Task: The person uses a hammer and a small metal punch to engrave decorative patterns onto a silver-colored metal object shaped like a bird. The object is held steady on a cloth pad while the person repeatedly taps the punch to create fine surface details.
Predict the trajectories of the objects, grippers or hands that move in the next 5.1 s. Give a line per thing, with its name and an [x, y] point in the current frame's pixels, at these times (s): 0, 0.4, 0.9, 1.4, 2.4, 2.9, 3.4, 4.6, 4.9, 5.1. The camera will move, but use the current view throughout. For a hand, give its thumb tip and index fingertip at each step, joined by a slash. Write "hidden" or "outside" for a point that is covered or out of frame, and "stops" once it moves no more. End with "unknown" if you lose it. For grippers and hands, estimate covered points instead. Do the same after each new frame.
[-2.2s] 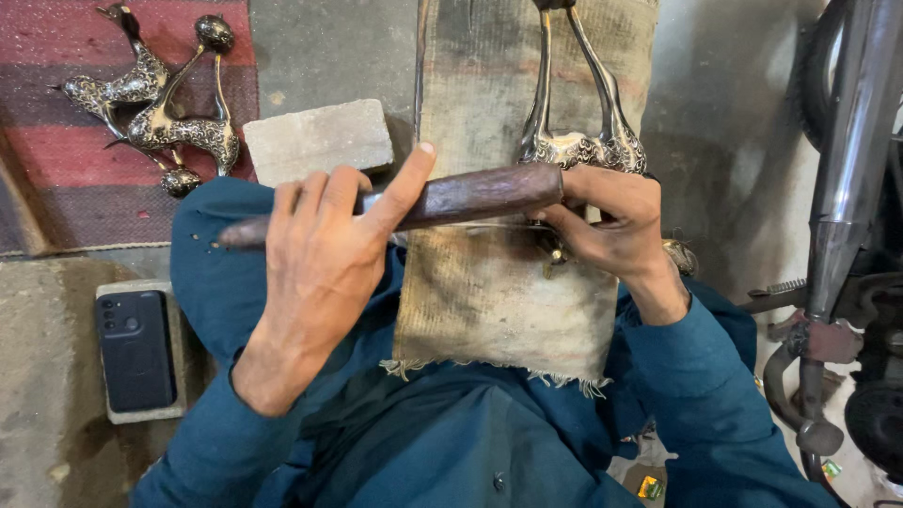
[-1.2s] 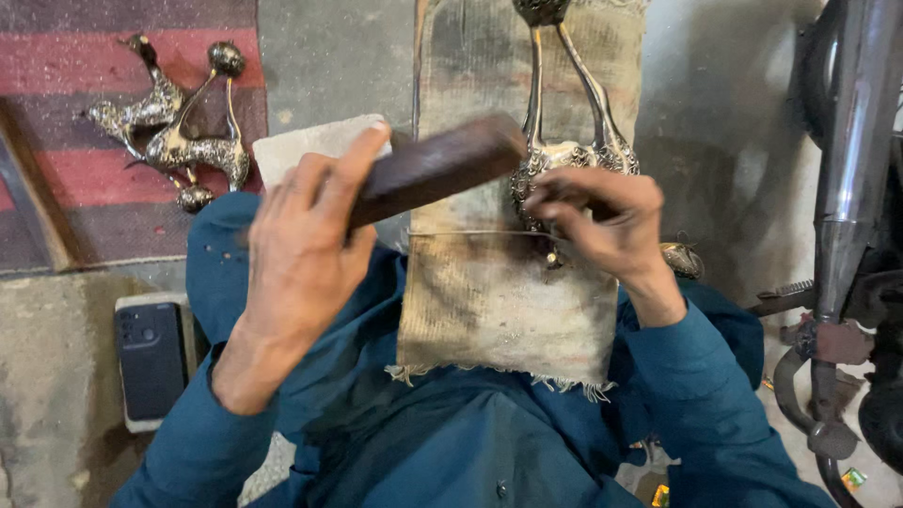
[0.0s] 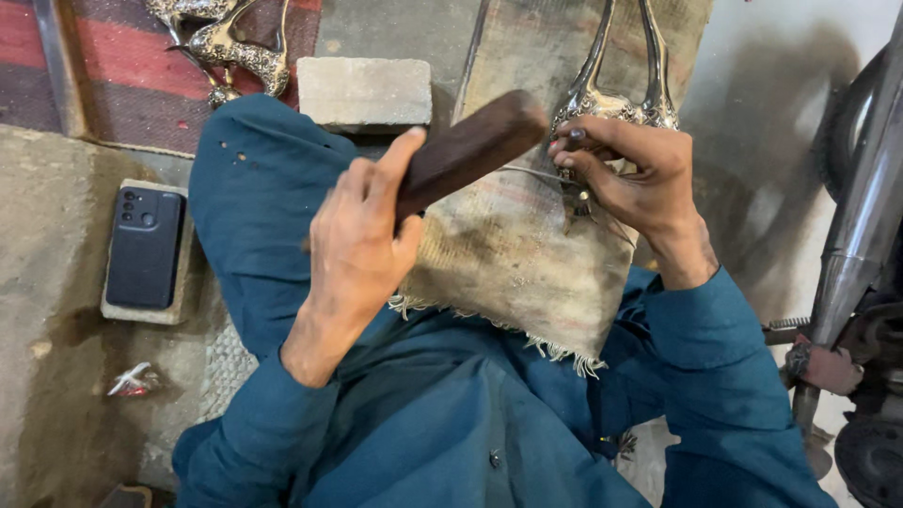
dark wooden mallet stick: [430, 172] [446, 163] [454, 127] [450, 112] [427, 163] [444, 163] [445, 151] [464, 122] [462, 127] [463, 103]
small metal punch with red tip: [569, 141] [570, 140] [571, 138] [572, 138] [587, 137] hidden hidden [574, 135] stops
left hand: [407, 218]/[410, 134] [410, 170]/[459, 104] [426, 169]/[434, 79] [426, 162]/[451, 83] [422, 223]/[404, 126] [406, 169]/[455, 114] [407, 152]/[469, 91] [425, 165]/[440, 65] [429, 163]/[459, 68] [430, 149]/[447, 62]
right hand: [566, 151]/[565, 126] [570, 150]/[569, 126] [569, 151]/[569, 126] [571, 150]/[571, 122] [583, 143]/[589, 129] [575, 147]/[585, 115] [568, 146]/[578, 125] stops

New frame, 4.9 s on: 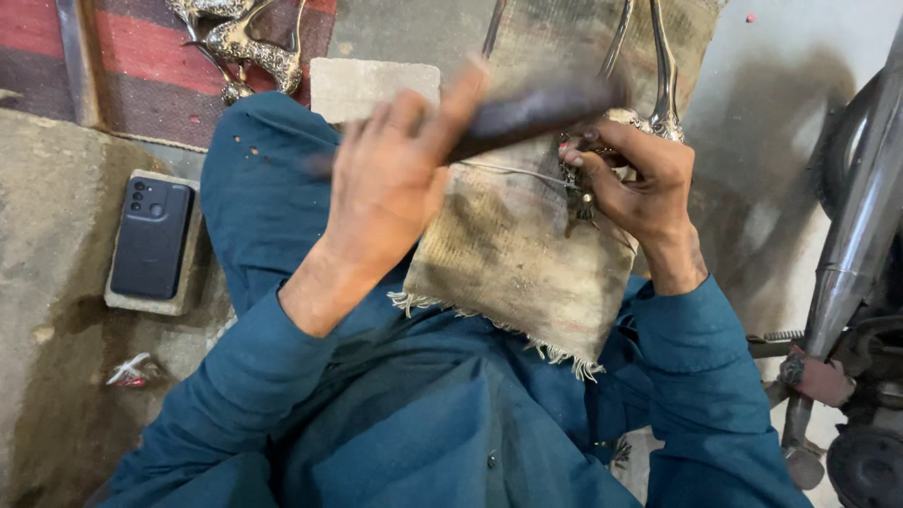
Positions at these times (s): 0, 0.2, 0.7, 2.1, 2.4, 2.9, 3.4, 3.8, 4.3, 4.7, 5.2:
dark wooden mallet stick: [473, 130] [475, 107] [481, 101] [460, 119] [465, 140] [410, 177] [440, 178] [452, 163] [449, 163] [456, 152] [444, 146]
small metal punch with red tip: [580, 140] [578, 139] [577, 140] [572, 146] [595, 141] [635, 131] [581, 146] hidden hidden hidden hidden
left hand: [439, 164]/[473, 72] [441, 150]/[463, 66] [446, 154]/[454, 53] [442, 169]/[433, 80] [438, 170]/[462, 75] [398, 231]/[391, 148] [421, 222]/[421, 146] [425, 173]/[450, 120] [417, 167]/[458, 117] [430, 173]/[456, 106] [411, 147]/[468, 87]
right hand: [575, 150]/[582, 133] [573, 151]/[582, 129] [572, 154]/[577, 129] [567, 160]/[572, 135] [571, 159]/[575, 144] [622, 139]/[639, 109] [583, 158]/[583, 140] [578, 150]/[584, 125] [581, 145]/[586, 126] [576, 146]/[580, 128] [578, 145]/[578, 121]

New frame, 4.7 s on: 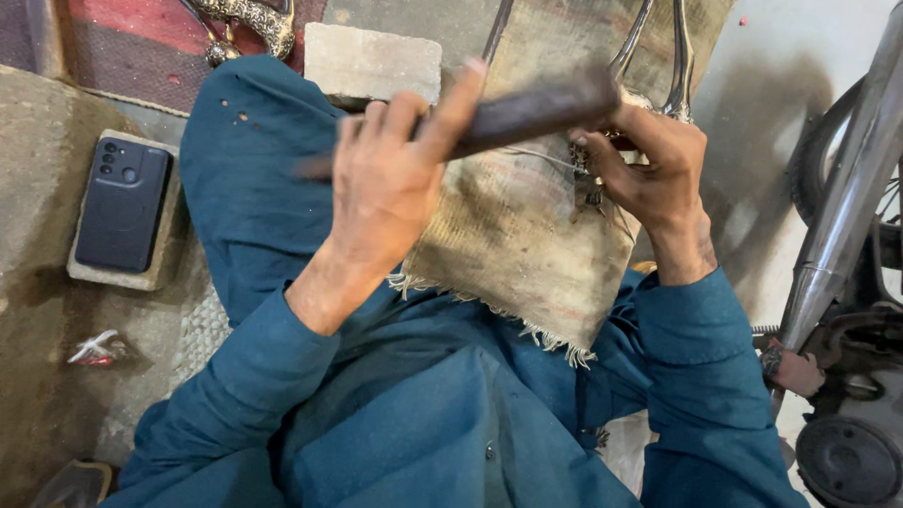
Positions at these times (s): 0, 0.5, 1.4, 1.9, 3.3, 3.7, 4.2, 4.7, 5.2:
dark wooden mallet stick: [463, 130] [451, 122] [458, 117] [470, 113] [471, 88] [451, 97] [455, 84] [413, 113] [407, 128]
small metal punch with red tip: hidden hidden [593, 114] [587, 118] [584, 109] [580, 110] [585, 110] [685, 111] [583, 228]
left hand: [432, 151]/[469, 79] [415, 122]/[482, 60] [429, 176]/[439, 74] [430, 153]/[450, 64] [438, 132]/[442, 37] [406, 112]/[462, 36] [428, 141]/[439, 33] [386, 168]/[397, 74] [421, 152]/[435, 71]
right hand: [580, 133]/[586, 114] [581, 132]/[584, 107] [589, 126]/[596, 100] [582, 126]/[588, 106] [575, 123]/[584, 95] [579, 129]/[583, 93] [576, 125]/[591, 93] [677, 91]/[691, 73] [554, 222]/[591, 198]

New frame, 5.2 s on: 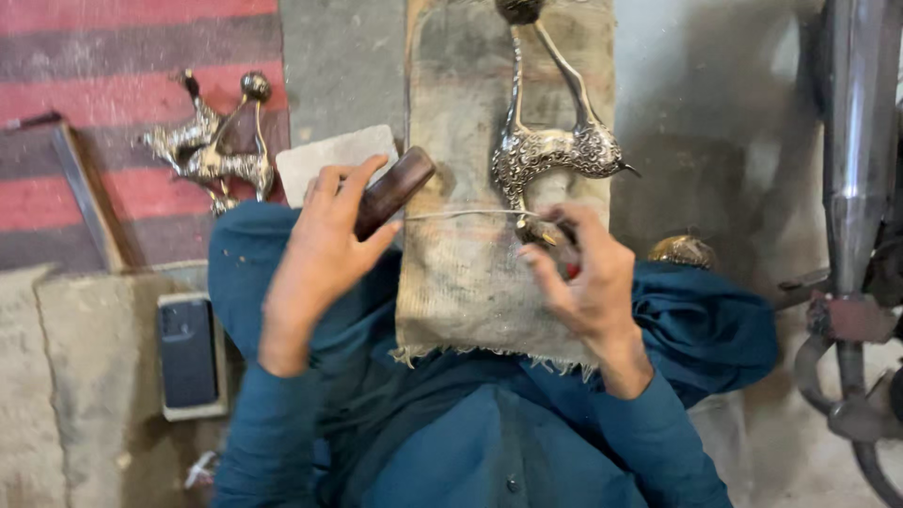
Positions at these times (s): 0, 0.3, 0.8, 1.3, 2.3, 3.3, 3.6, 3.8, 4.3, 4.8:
dark wooden mallet stick: [367, 219] [350, 229] [350, 229] [350, 229] [364, 232] [401, 222] [400, 215] [407, 216] [399, 201] [394, 180]
small metal punch with red tip: [559, 247] [551, 247] [629, 218] [635, 223] [562, 161] [520, 157] [519, 159] [518, 161] [517, 164] [520, 155]
engraved silver deer figurine: [547, 147] [547, 147] [549, 149] [531, 138] stops
thin white string: [487, 212] [510, 213] [556, 191] [550, 223] [484, 207] stops
left hand: [392, 229]/[376, 161] [483, 235]/[488, 204] [503, 151]/[503, 137] [521, 246]/[514, 236] [370, 266]/[346, 233] [404, 264]/[373, 199] [393, 240]/[377, 175] [404, 236]/[389, 171] [390, 219]/[377, 158] [384, 217]/[368, 157]
right hand: [531, 249]/[556, 217] [531, 248]/[547, 208] [604, 210]/[596, 195] [610, 222]/[609, 220] [558, 174]/[560, 137] [523, 174]/[512, 147] [528, 175]/[519, 150] [531, 174]/[525, 151] [527, 173]/[515, 152] [524, 174]/[515, 146]

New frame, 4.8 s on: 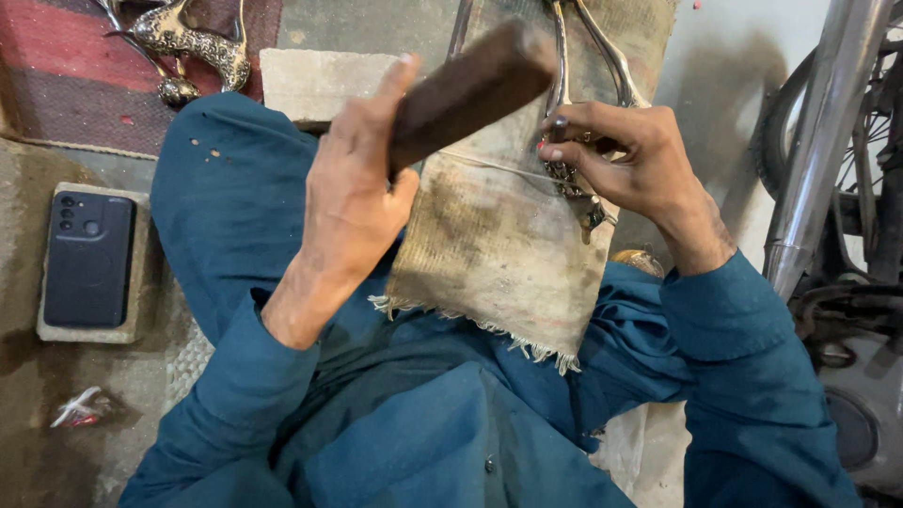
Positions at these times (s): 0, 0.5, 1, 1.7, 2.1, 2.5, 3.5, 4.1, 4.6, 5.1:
dark wooden mallet stick: [435, 116] [434, 122] [423, 125] [408, 125] [417, 124] [437, 112] [422, 114] [426, 84] [392, 101] [367, 125]
small metal punch with red tip: [552, 131] [554, 127] [547, 136] [555, 124] [559, 123] [558, 124] [551, 127] [553, 122] [632, 120] [607, 263]
left hand: [397, 158]/[418, 80] [408, 173]/[410, 72] [391, 143]/[430, 67] [378, 146]/[418, 65] [396, 174]/[399, 73] [390, 142]/[431, 59] [384, 126]/[441, 50] [396, 137]/[424, 43] [365, 155]/[382, 63] [380, 164]/[396, 79]
right hand: [550, 152]/[550, 121] [547, 146]/[548, 119] [548, 146]/[548, 126] [557, 143]/[553, 110] [552, 141]/[562, 115] [547, 139]/[556, 114] [550, 138]/[553, 103] [546, 138]/[550, 109] [620, 97]/[627, 75] [577, 245]/[598, 229]

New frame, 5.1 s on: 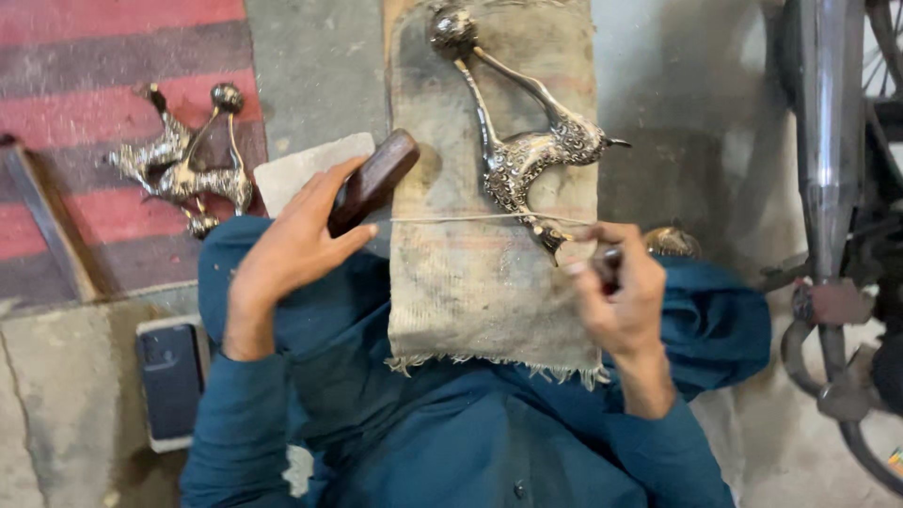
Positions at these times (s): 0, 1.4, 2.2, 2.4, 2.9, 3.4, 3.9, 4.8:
dark wooden mallet stick: [347, 206] [341, 221] [349, 200] [342, 227] [374, 269] [385, 261] [398, 244] [397, 237]
small metal punch with red tip: [608, 265] [593, 236] [675, 170] [634, 160] [533, 156] [520, 162] stops
thin white string: [491, 217] [528, 215] [486, 166] stops
left hand: [370, 233]/[360, 158] [473, 221]/[475, 205] [378, 216]/[353, 177] [355, 266]/[326, 245] [393, 302]/[361, 252] [404, 292]/[361, 247] [403, 271]/[374, 207] [407, 238]/[389, 172]
right hand: [573, 255]/[588, 234] [573, 229]/[575, 199] [671, 180]/[668, 159] [633, 161]/[630, 137] [536, 175]/[520, 154] [530, 173]/[506, 150] [524, 172]/[509, 145] [531, 169]/[511, 144]

